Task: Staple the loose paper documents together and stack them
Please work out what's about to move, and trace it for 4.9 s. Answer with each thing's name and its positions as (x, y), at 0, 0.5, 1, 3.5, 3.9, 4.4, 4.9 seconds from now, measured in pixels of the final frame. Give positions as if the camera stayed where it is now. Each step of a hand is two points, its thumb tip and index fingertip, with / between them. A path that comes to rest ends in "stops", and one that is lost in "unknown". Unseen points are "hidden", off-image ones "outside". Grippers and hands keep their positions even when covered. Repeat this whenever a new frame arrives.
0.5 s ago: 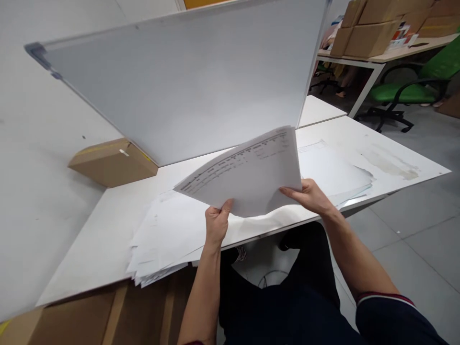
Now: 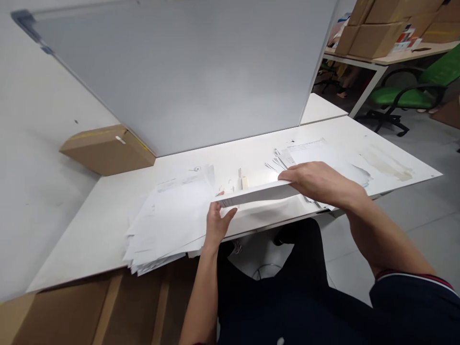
white paper set with printed header: (255, 195) (257, 199) (294, 233) (188, 204) stops
white paper set with printed header: (320, 155) (320, 155) (320, 155) (320, 155) (322, 163) (330, 162) (303, 165)
left hand: (236, 209)/(227, 197) (237, 209)/(237, 212) (240, 205)/(241, 205) (241, 211)/(243, 201) (237, 204)/(233, 193) (237, 205)/(231, 194) (261, 205)/(257, 196)
right hand: (294, 180)/(293, 189) (297, 186)/(291, 193) (307, 218)/(308, 227) (199, 194)/(212, 191) (302, 172)/(310, 167) (317, 175)/(315, 176) (296, 195)/(299, 201)

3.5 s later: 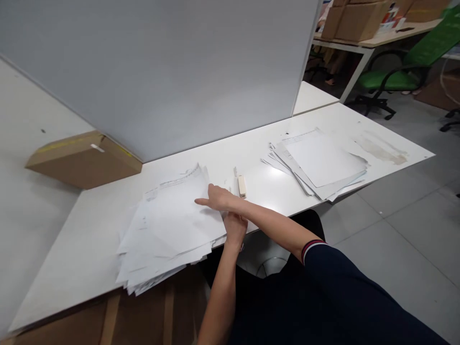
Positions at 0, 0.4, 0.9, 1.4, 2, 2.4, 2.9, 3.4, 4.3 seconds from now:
white paper set with printed header: (321, 158) (322, 156) (327, 155) (299, 163) (294, 189) (281, 198) (278, 201) (274, 199) (267, 173)
left hand: (241, 212)/(242, 201) (237, 205)/(231, 194) (236, 207)/(229, 196) (263, 205)/(256, 195) (258, 202)/(260, 199) (258, 202)/(256, 199) (248, 202)/(251, 201) (248, 207)/(248, 200) (237, 193)/(237, 188)
right hand: (194, 200)/(208, 195) (301, 166)/(308, 160) (316, 167)/(314, 169) (298, 192)/(302, 197) (330, 185)/(327, 187) (274, 216)/(272, 218) (260, 226)/(261, 227) (294, 187)/(288, 180) (283, 178)/(279, 172)

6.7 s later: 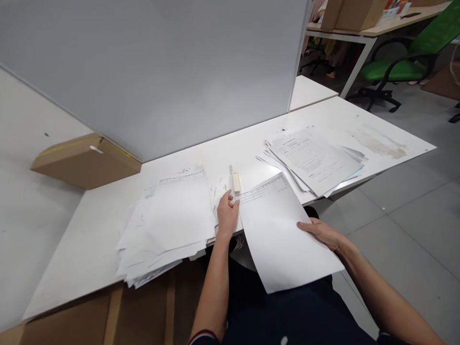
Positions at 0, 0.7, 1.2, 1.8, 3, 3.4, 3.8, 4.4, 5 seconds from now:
white paper set with printed header: (284, 233) (283, 231) (212, 211) (177, 214) (178, 219) stops
printed form set with blue back sheet: (315, 160) (315, 160) (315, 160) (315, 160) (309, 159) (282, 192) (268, 202) (263, 194) (254, 186)
right hand: (295, 224)/(296, 230) (296, 222)/(294, 229) (237, 200)/(232, 203) (199, 198)/(206, 194) (297, 175)/(295, 178) (265, 218)/(268, 221) (285, 182)/(289, 173) (289, 187)/(287, 183) (285, 176)/(280, 167)

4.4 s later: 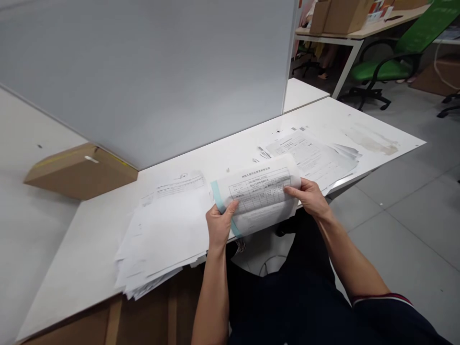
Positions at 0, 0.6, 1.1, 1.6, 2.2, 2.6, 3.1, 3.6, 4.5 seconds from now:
printed form set with blue back sheet: (259, 196) (251, 188) (249, 198) (260, 206) (272, 230) (267, 220) (271, 217) (170, 224) (169, 233)
left hand: (236, 202)/(233, 199) (225, 195)/(222, 186) (219, 198)/(218, 187) (242, 211)/(238, 202) (240, 210)/(233, 201) (238, 204)/(232, 192) (239, 209)/(228, 196) (203, 240)/(209, 238) (264, 224)/(269, 228)
right hand: (285, 188)/(283, 184) (281, 177)/(276, 169) (276, 186)/(272, 179) (283, 195)/(280, 195) (287, 205)/(288, 207) (286, 202)/(286, 205) (293, 203)/(291, 203) (206, 179)/(206, 181) (285, 164)/(290, 158)

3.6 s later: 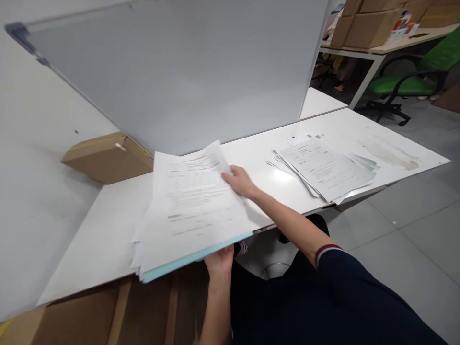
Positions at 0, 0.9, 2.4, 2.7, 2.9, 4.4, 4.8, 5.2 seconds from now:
printed form set with blue back sheet: (194, 209) (186, 221) stops
creased printed form set: (323, 169) (329, 163) (289, 202) (299, 189) (285, 191) (303, 220) (302, 230) (297, 226)
left hand: (218, 231)/(223, 230) (277, 223)/(280, 228) (264, 215)/(259, 203) (248, 214)/(236, 199) (244, 210)/(237, 200) (254, 207)/(253, 205) (253, 204)/(247, 199) (250, 203)/(244, 196)
right hand: (224, 174)/(223, 176) (299, 169)/(305, 163) (317, 217)/(309, 214) (326, 204)/(323, 195) (316, 196)/(312, 190) (312, 204)/(305, 209) (311, 210)/(310, 217) (305, 208)/(302, 215)

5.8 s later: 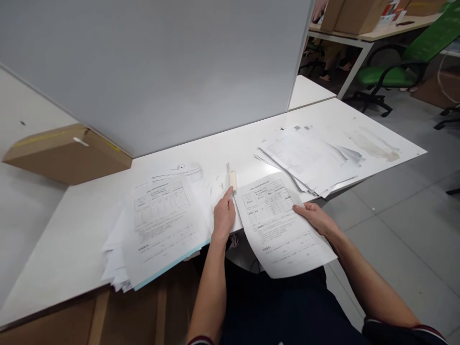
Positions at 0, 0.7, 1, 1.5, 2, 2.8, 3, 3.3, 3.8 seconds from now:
creased printed form set: (283, 224) (289, 210) (209, 209) (157, 227) stops
white sheets with faint print: (308, 160) (308, 160) (308, 160) (308, 160) (308, 158) (279, 185) (273, 201) stops
right hand: (292, 207)/(291, 214) (306, 197)/(301, 203) (234, 183)/(233, 191) (180, 196)/(190, 196) (290, 171)/(291, 172) (269, 211)/(268, 214) (286, 182)/(283, 186) (297, 169)/(300, 170) (301, 177)/(298, 174)

